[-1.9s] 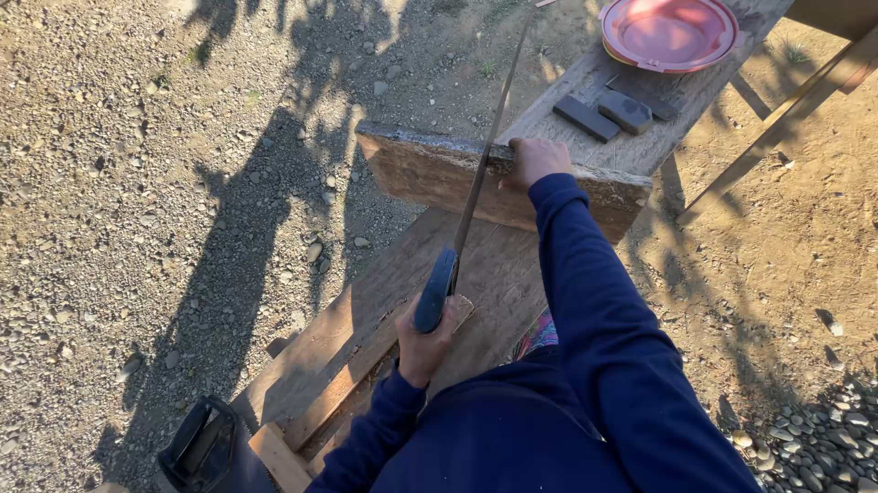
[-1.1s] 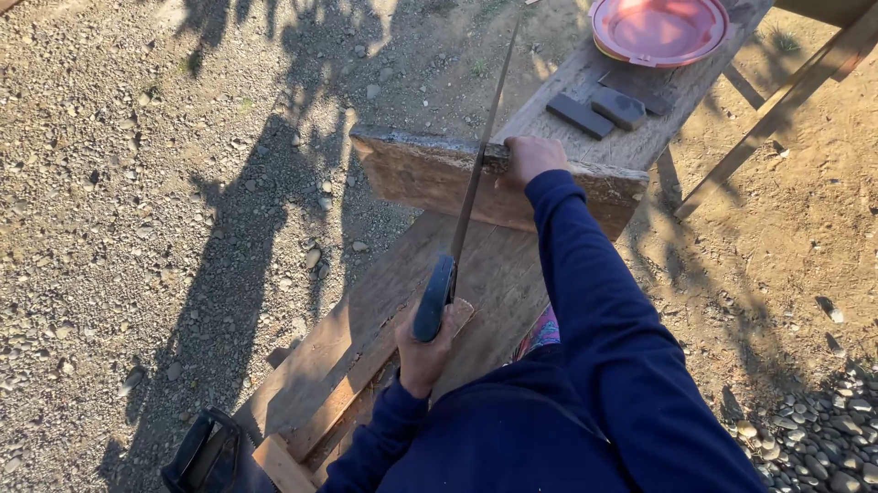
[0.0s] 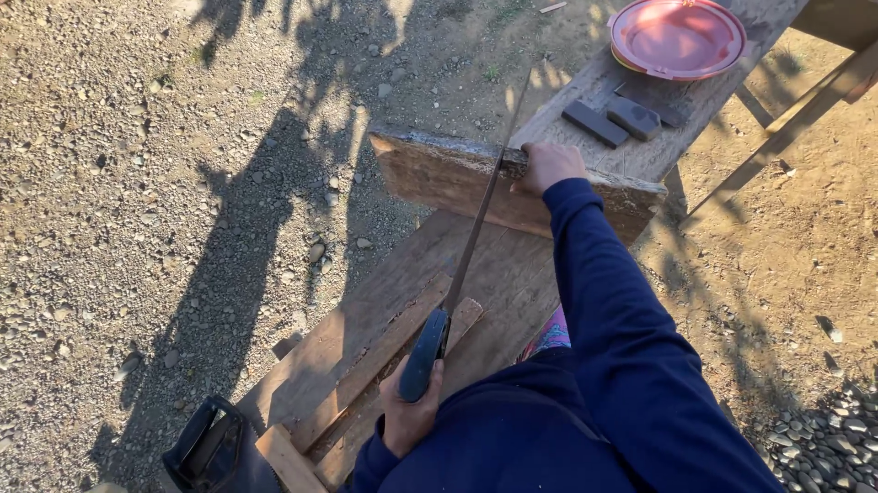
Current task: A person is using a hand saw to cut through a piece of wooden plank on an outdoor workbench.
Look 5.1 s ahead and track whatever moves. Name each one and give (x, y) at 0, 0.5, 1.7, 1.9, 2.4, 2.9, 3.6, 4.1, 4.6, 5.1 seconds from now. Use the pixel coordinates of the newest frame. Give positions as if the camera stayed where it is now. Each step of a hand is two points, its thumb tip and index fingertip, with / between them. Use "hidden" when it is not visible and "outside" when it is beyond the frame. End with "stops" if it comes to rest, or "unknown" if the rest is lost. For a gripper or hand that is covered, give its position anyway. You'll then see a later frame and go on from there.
hand saw with blue handle: (466, 260) (483, 207) (472, 255) (472, 243) (481, 235) (475, 211) (469, 235) (474, 242) (475, 231) (466, 255)
left hand: (441, 368)/(437, 366) (469, 286)/(465, 281) (449, 363)/(444, 357) (449, 340)/(443, 338) (462, 325)/(458, 315) (461, 282)/(458, 281) (441, 327)/(436, 317) (455, 342)/(450, 335) (447, 319)/(442, 306) (438, 362)/(436, 361)
right hand: (512, 192)/(528, 153) (510, 198)/(524, 165) (510, 199)/(526, 163) (507, 202)/(523, 169) (517, 197)/(532, 161) (503, 205)/(518, 176) (507, 203)/(523, 170) (516, 193)/(532, 155) stops

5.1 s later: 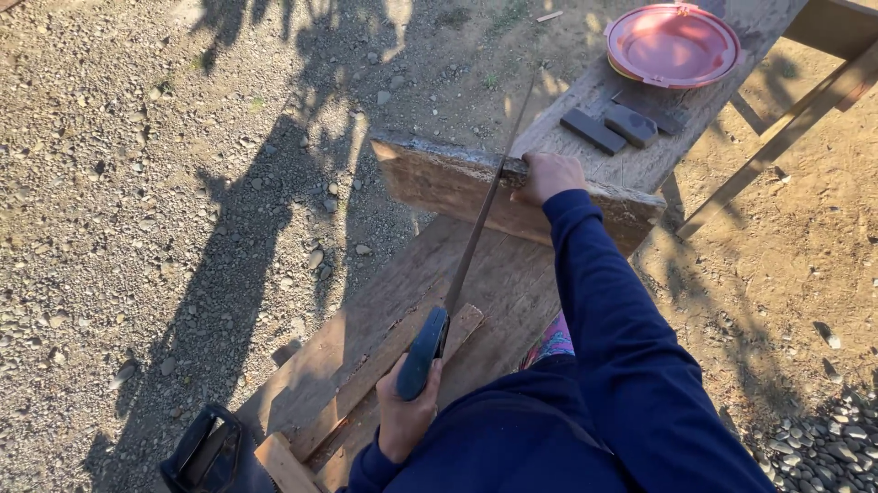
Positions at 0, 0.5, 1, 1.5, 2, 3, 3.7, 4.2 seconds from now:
hand saw with blue handle: (466, 257) (491, 232) (476, 277) (478, 270) (486, 230) (475, 256) (477, 262) (466, 300)
left hand: (440, 364)/(437, 363) (478, 304)/(472, 300) (462, 362)/(453, 366) (469, 356)/(464, 358) (478, 295)/(471, 295) (453, 352)/(449, 348) (453, 362)/(449, 356) (440, 402)/(434, 403)
right hand: (513, 200)/(527, 163) (520, 212)/(535, 176) (521, 200)/(536, 159) (525, 196)/(541, 149) (517, 208)/(531, 175) (525, 197)/(539, 154) (527, 200)/(543, 153) (520, 216)/(539, 185)

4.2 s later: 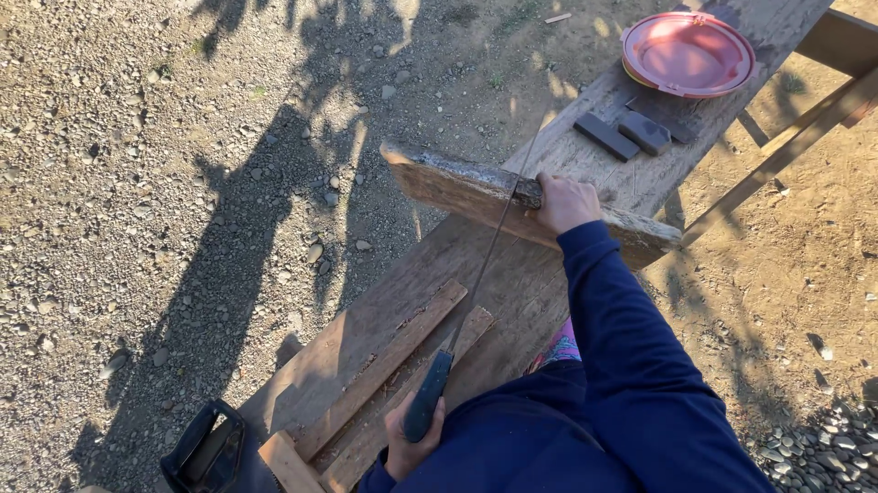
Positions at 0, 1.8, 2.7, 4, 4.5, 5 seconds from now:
hand saw with blue handle: (471, 299) hidden (466, 291) (458, 258) (456, 255) (460, 261)
wide weathered wooden plank: (527, 205) (506, 259) (510, 218) (479, 235) stops
right hand: (527, 216)/(546, 185) (520, 301)/(517, 258) (537, 206)/(535, 175) (505, 179)/(512, 191) (489, 193)/(488, 188) (533, 242)/(558, 217)

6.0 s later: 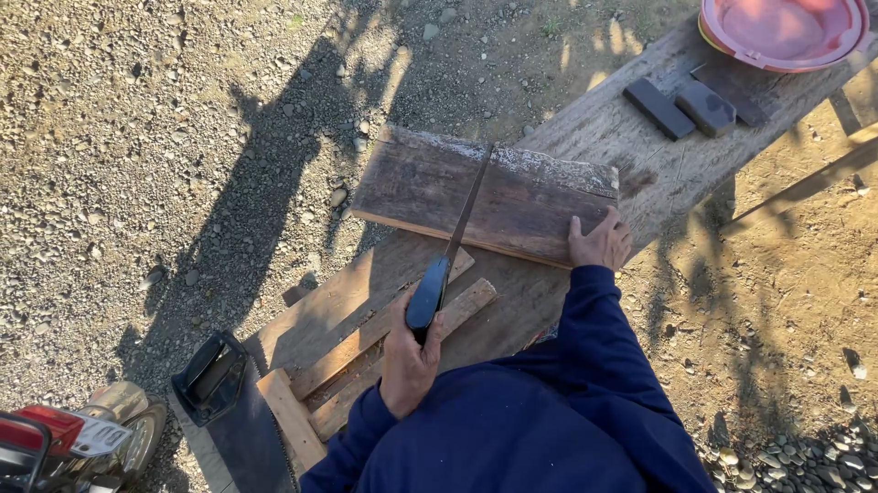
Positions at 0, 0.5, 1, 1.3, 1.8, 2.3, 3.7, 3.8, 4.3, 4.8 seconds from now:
hand saw with blue handle: (453, 246) (481, 171) (465, 237) (474, 207) (477, 203) (492, 170) (466, 244) (462, 245) (468, 221) (467, 231)
left hand: (437, 316)/(417, 291) (481, 186)/(461, 178) (462, 290)/(439, 267) (475, 239)/(458, 231) (481, 246)/(462, 244) (485, 216)/(469, 214) (463, 305)/(448, 287) (453, 312)/(437, 295) (464, 260)/(454, 252) (460, 281)/(445, 268)
right hand: (575, 217)/(608, 206) (583, 212)/(612, 199) (588, 206)/(613, 193) (589, 207)/(613, 192) (589, 208)/(612, 194) (593, 208)/(618, 194) stops

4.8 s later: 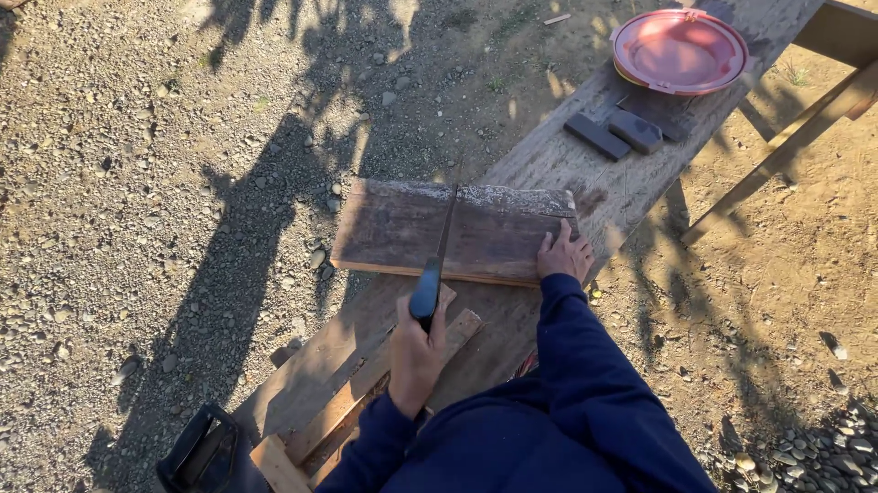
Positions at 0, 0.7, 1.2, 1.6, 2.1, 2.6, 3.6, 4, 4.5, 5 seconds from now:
hand saw with blue handle: (439, 260) (435, 274) (448, 195) (436, 271) (445, 196) (433, 277) (436, 272) (454, 189) (444, 255) (448, 252)
left hand: (439, 305)/(424, 297) (433, 341)/(415, 330) (444, 234)/(430, 231) (433, 337)/(416, 323) (440, 237)/(426, 234) (432, 342)/(417, 334) (433, 333)/(417, 324) (456, 224)/(441, 223) (440, 318)/(421, 307) (441, 317)/(426, 306)

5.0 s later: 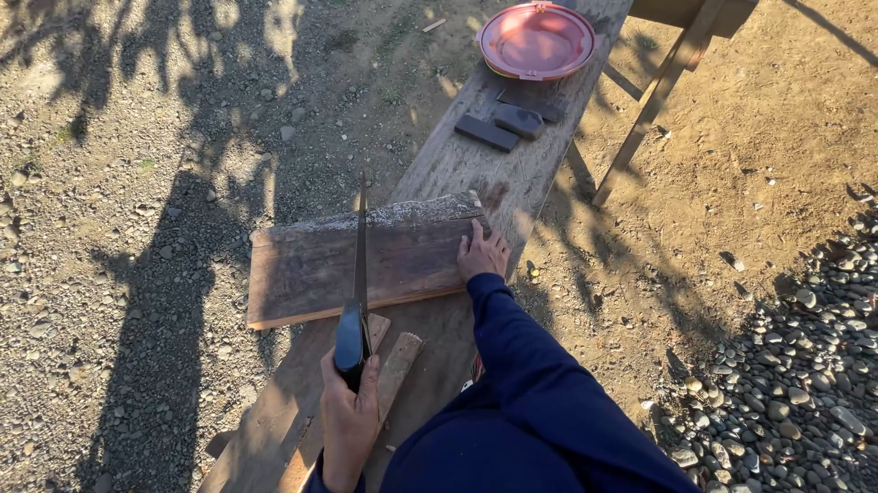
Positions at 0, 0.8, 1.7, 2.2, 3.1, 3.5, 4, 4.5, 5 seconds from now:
hand saw with blue handle: (359, 290) (335, 297) (333, 308) (359, 322) (339, 360) (352, 352) (351, 351) (343, 278) (353, 325)
left hand: (369, 360)/(351, 353) (319, 351)/(339, 355) (331, 349)/(341, 338) (384, 398)/(368, 373) (346, 434)/(346, 408) (395, 437)/(370, 407) (404, 442)/(374, 410) (365, 301)/(355, 292) (379, 384)/(362, 371)

